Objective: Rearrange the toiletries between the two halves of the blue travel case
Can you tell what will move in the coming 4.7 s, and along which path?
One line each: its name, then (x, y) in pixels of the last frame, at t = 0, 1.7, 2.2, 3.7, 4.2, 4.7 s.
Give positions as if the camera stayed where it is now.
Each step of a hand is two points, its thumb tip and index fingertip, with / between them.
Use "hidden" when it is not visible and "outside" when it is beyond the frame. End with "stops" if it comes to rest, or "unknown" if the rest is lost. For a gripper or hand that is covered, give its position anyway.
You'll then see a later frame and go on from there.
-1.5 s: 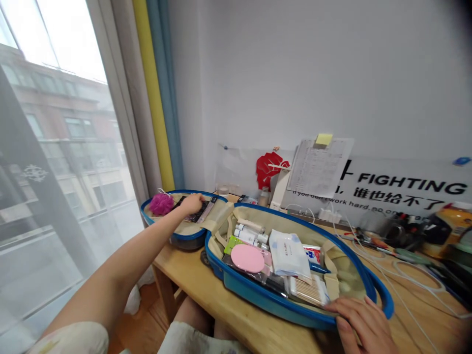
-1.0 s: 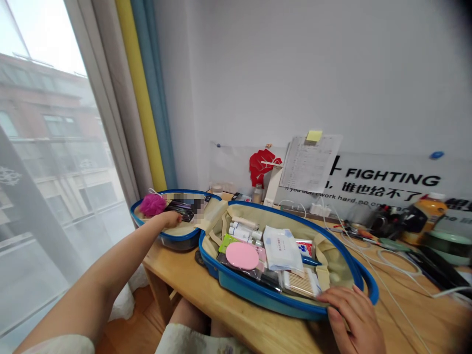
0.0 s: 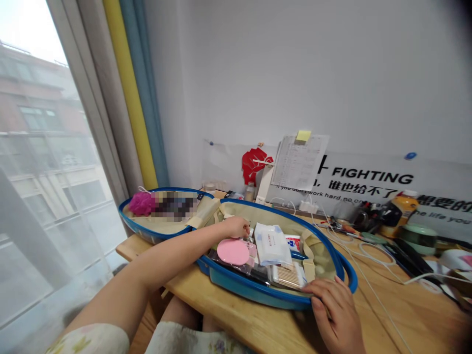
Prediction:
magenta bath pouf: (142, 204) hidden (164, 190) (306, 244) stops
right hand: (313, 296)/(307, 290) (313, 299)/(306, 291) (313, 309)/(310, 283) (310, 314)/(313, 286) stops

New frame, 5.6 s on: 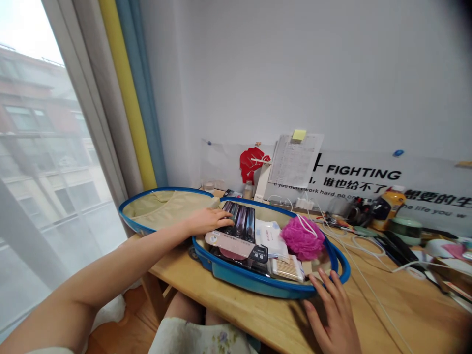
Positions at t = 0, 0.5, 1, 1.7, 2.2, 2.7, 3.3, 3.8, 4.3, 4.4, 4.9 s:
blue travel case: (235, 243) (235, 243) (235, 243) (223, 237) (214, 231) (215, 231) (214, 232) (219, 231) stops
black toothbrush multipack: (237, 231) (236, 235) (232, 236) (231, 229) (231, 229) (231, 229) (224, 219) (222, 217) (222, 209) (222, 207) (138, 211)
left hand: (221, 224)/(232, 225) (219, 231)/(230, 233) (212, 228)/(229, 221) (160, 239)/(162, 235) (178, 256)/(181, 249) (166, 260)/(174, 245) (156, 262)/(161, 244) stops
right hand: (308, 300)/(309, 276) (308, 300)/(309, 276) (308, 300)/(309, 276) (285, 282)/(273, 259) (301, 248)/(296, 232) (267, 227)/(268, 219) (230, 229)/(245, 220) (236, 223)/(242, 215) unknown

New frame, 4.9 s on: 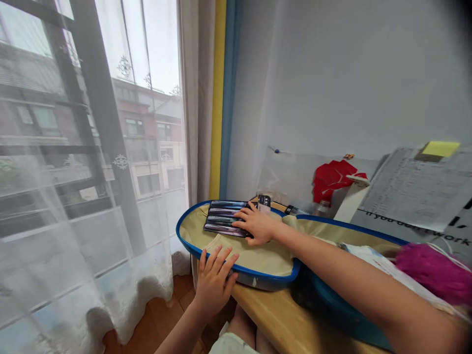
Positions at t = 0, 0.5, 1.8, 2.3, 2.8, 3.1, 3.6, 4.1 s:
magenta bath pouf: (435, 272) (435, 272) (435, 272) (435, 272) (435, 272) (435, 272) (419, 274) (420, 266)
black toothbrush multipack: (232, 217) (233, 221) (236, 228) stops
white tissue packet: (383, 267) (383, 267) hidden (352, 231) (220, 239) (222, 247) (229, 248) (229, 248)
left hand: (231, 271)/(237, 255) (231, 269)/(238, 255) (230, 271)/(236, 253) (232, 270)/(237, 255) (230, 271)/(227, 249) (225, 267)/(224, 247) (224, 267)/(225, 250) (225, 267)/(225, 250)

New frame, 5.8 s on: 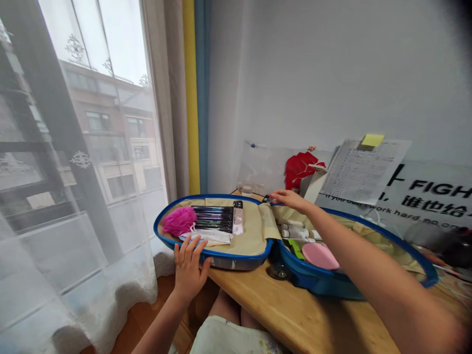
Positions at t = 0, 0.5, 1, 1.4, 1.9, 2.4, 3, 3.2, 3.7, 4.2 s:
toothpaste tube: hidden hidden (323, 231) (293, 193) (211, 225) (206, 229) stops

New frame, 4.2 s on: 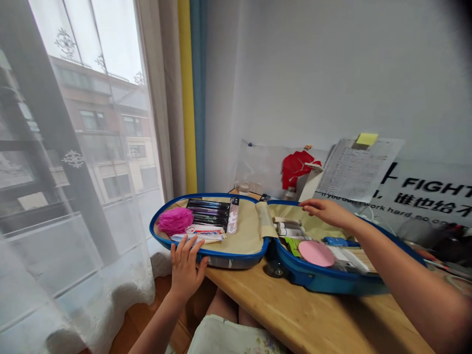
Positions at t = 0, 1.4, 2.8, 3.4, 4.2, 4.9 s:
pink oval sponge: (316, 253) (246, 231) (232, 237) stops
slim green and pink packet: (294, 243) (294, 243) (294, 243) (307, 245) (314, 231) (246, 203)
right hand: (303, 207)/(297, 207) (252, 243)/(247, 226) (312, 238)/(306, 237) (315, 261)/(309, 255) (306, 223)/(306, 227) (242, 204)/(245, 202)

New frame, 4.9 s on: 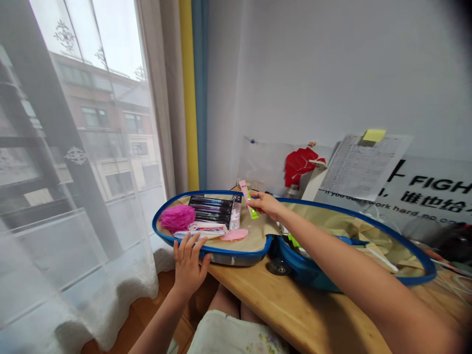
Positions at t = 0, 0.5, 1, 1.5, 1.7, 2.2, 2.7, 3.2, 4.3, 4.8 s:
slim green and pink packet: (249, 201) (234, 212) stops
slim green and pink packet: (315, 248) (315, 248) (315, 248) (315, 248) (315, 248) (308, 242) (307, 242) (290, 213) (236, 214) (237, 214)
right hand: (244, 202)/(247, 200) (228, 213)/(233, 215) (230, 214)/(233, 212) (272, 207)/(272, 208) (304, 234)/(303, 234) (315, 248)/(309, 244) (316, 246)/(314, 244) (283, 210)/(280, 199) (234, 209)/(236, 206) (237, 206)/(243, 197)

